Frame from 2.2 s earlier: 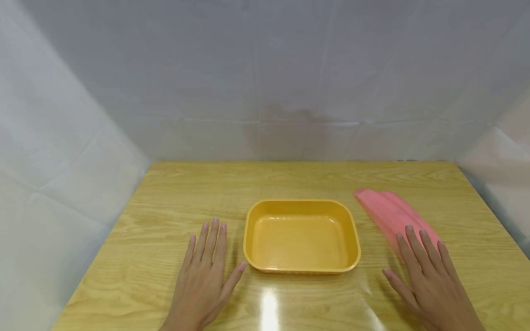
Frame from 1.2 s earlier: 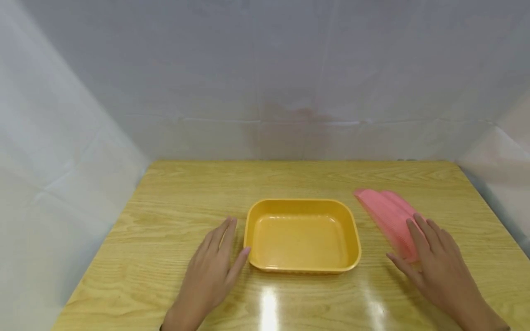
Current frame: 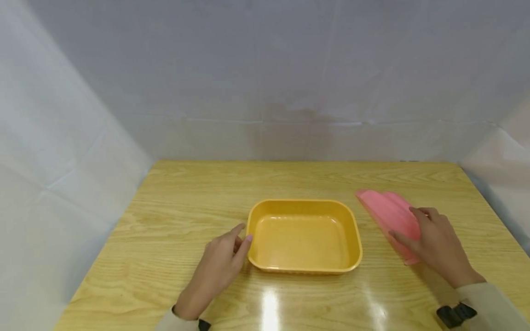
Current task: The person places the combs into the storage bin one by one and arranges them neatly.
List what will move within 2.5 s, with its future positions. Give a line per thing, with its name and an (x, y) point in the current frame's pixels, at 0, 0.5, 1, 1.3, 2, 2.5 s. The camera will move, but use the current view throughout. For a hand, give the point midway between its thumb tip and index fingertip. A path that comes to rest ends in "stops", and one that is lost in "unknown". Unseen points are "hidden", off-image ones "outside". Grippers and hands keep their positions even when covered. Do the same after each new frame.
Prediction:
pink plastic comb: (396, 222) (395, 223) (396, 223) (396, 222) (388, 212) (369, 199)
right hand: (388, 219) (387, 220) (388, 221) (390, 220) (381, 210) (363, 205)

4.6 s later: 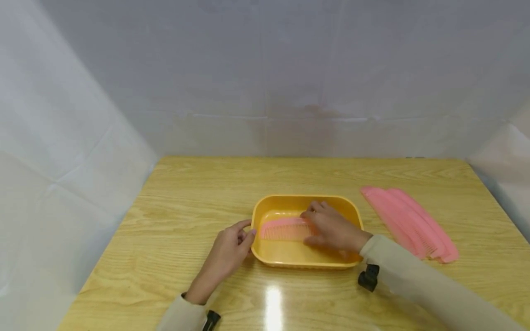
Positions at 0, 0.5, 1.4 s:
right hand: (294, 227) (294, 229) (310, 214)

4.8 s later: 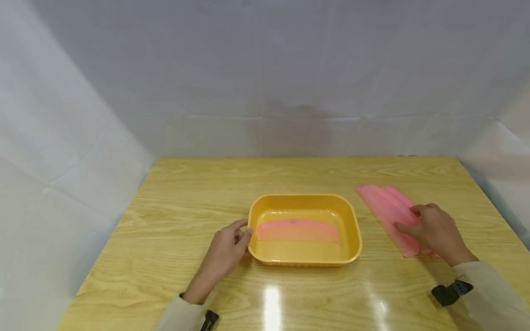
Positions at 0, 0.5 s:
pink plastic comb: (397, 217) (390, 207)
right hand: (392, 217) (383, 209)

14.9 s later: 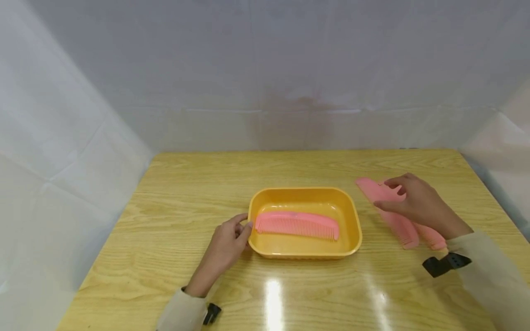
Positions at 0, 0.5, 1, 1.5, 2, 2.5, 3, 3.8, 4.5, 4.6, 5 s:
pink plastic comb: (389, 213) (389, 213) (389, 213) (389, 213) (387, 210) (386, 209) (386, 207) (382, 198) (361, 186) (357, 184) (334, 186)
right hand: (368, 194) (380, 203) (381, 212) (379, 215) (378, 218) (379, 216) (380, 212) (375, 202) (354, 191) (349, 190) (329, 193)

